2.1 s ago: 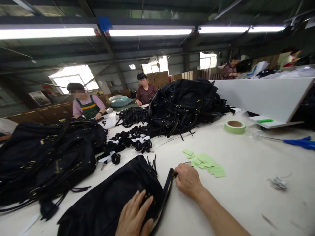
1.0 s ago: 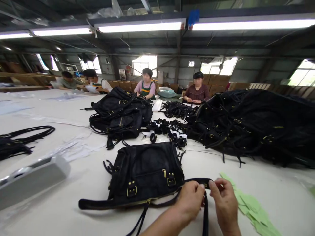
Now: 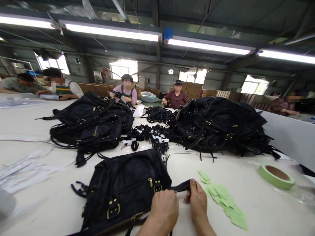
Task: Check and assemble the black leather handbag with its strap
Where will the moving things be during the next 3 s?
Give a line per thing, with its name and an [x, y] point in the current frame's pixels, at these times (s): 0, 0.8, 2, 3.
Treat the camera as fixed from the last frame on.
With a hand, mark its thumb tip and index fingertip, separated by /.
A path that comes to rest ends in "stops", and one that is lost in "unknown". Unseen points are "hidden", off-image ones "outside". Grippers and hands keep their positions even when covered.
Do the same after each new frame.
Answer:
black leather handbag: [128, 186] [130, 189] [134, 188] [153, 165]
left hand: [174, 196]/[173, 203] [168, 218]/[168, 222] [166, 190]/[173, 178] [181, 177]/[178, 181]
right hand: [193, 179]/[188, 188] [169, 194]/[173, 204] [178, 199]/[176, 204] [170, 195]/[172, 194]

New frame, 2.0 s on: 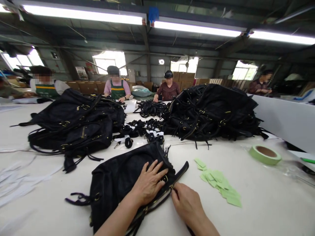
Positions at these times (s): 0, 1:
black leather handbag: [129, 186] [148, 160]
left hand: [163, 182]/[169, 170] [177, 168]/[174, 172]
right hand: [175, 189]/[174, 194] [167, 186]/[169, 185]

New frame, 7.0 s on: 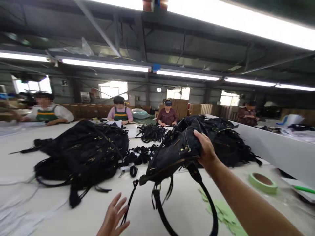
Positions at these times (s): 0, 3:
black leather handbag: [175, 154] [139, 217]
right hand: [194, 131]/[191, 133] [177, 231]/[168, 219]

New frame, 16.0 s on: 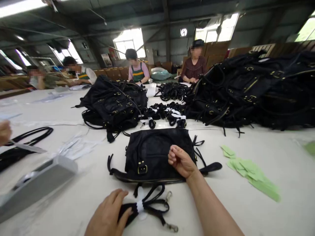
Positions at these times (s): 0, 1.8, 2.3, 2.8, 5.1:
black leather handbag: [158, 156] [158, 156] [158, 156] [158, 156] [151, 209]
bundled black strap with metal clasps: [145, 206] [148, 184] [151, 178] [148, 212] hidden
left hand: [127, 210]/[129, 199] [144, 171]/[147, 175] unknown
right hand: [173, 148]/[173, 149] [144, 174]/[150, 176] [168, 180]/[164, 181] [163, 204]/[164, 196] unknown

